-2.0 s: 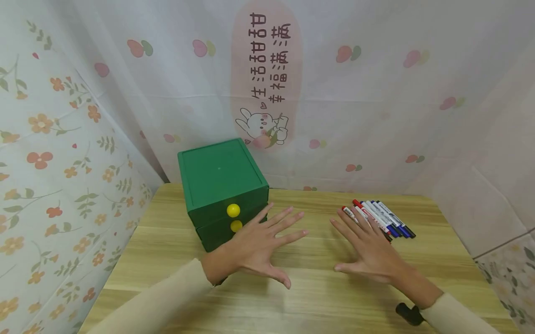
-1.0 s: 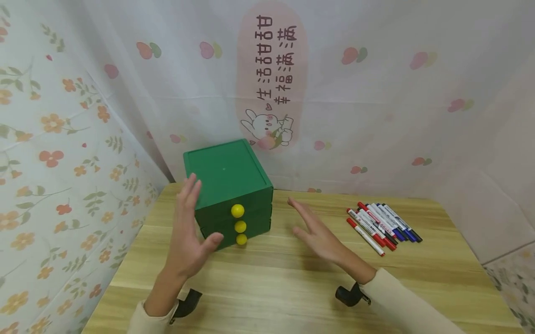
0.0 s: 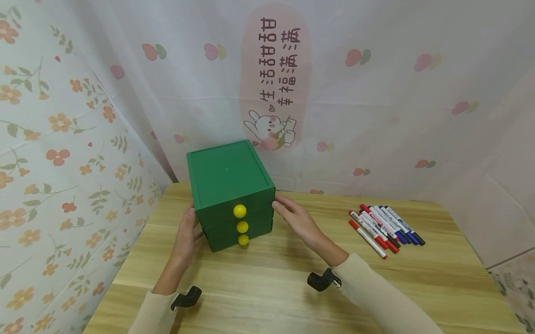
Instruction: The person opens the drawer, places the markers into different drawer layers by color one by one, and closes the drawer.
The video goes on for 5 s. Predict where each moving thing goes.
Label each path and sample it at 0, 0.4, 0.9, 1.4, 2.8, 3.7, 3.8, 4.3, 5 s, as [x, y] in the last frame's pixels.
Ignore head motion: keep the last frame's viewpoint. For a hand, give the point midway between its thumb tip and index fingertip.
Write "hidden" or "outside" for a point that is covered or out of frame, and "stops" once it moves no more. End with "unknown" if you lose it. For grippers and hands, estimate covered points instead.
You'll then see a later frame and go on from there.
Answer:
green three-drawer cabinet: [232, 194] [232, 194] [232, 194] [234, 194] [264, 197] [288, 196] [291, 196] [301, 194] [308, 192]
green drawer with yellow knob: [237, 207] [237, 208] [238, 208] [240, 207] [268, 213] [291, 212] [294, 211] [303, 209] [309, 207]
left hand: [196, 203] [200, 206] [203, 209] [204, 208] [232, 210] [253, 204] [254, 204] [265, 200] [272, 198]
right hand: [277, 199] [276, 199] [276, 201] [278, 202] [308, 214] [332, 216] [334, 216] [343, 215] [349, 216]

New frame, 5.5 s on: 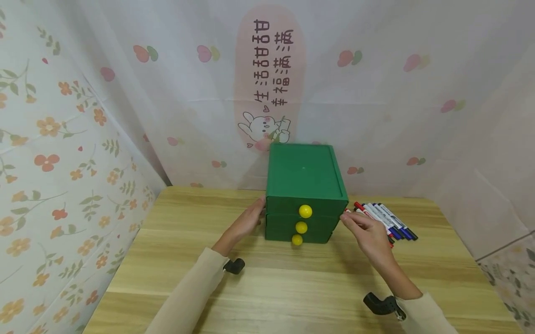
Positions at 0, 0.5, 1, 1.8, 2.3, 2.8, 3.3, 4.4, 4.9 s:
green drawer with yellow knob: [306, 207] [305, 207] [305, 207] [305, 207] [305, 207] [305, 207] [305, 208] [307, 224] [308, 231]
right hand: [346, 216] [348, 218] [330, 220] [309, 217] [308, 217] [308, 218] [309, 219] [312, 247] [312, 263]

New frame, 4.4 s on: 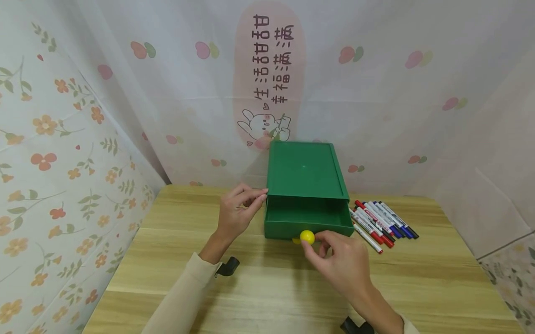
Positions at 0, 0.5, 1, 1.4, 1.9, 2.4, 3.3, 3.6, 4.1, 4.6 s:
green drawer with yellow knob: [308, 223] [308, 231] [309, 235] stops
right hand: [312, 246] [313, 263] [311, 272] [315, 276] [330, 273] [370, 234] [384, 219] [385, 229] [379, 235] [374, 243]

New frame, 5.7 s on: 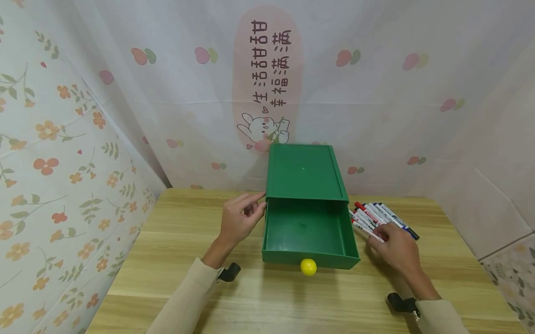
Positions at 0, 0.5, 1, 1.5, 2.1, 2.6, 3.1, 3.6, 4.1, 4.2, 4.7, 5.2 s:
white marker with red cap: [366, 231] [368, 229] [371, 224] [377, 219] [382, 213] [367, 212] [338, 212] [320, 212] [304, 214] [302, 215] [296, 220] [292, 229]
right hand: [377, 238] [379, 237] [382, 232] [391, 228] [398, 223] [386, 220] [358, 218] [335, 216] [317, 217] [313, 217] [306, 221] [311, 234]

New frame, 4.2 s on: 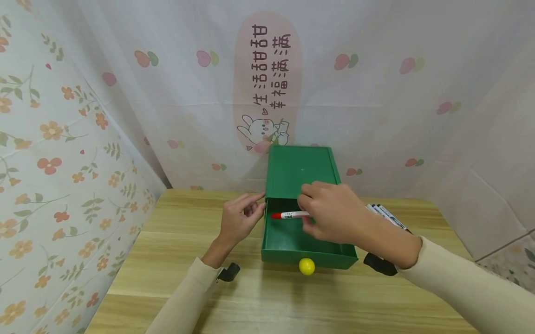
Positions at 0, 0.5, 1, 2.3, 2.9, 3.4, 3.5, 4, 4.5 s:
white marker with red cap: [301, 214] [295, 220] [291, 229] [288, 240] stops
right hand: [312, 217] [305, 221] [309, 234] [320, 224] [362, 207] [370, 218] [370, 221] [369, 230] [370, 233]

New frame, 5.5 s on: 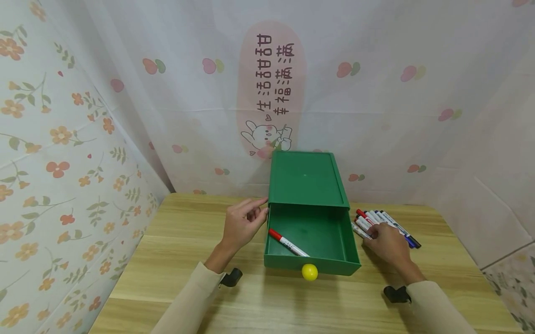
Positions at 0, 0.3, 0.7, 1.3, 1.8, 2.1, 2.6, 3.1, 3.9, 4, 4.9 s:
white marker with red cap and red end: [368, 235] [368, 234] [369, 233] [369, 230] [369, 226] [369, 221] [370, 212] [371, 204] [344, 211] [339, 213] [313, 221]
right hand: [372, 240] [371, 240] [372, 237] [375, 237] [378, 233] [379, 228] [383, 220] [386, 214] [358, 219] [354, 220] [319, 223]

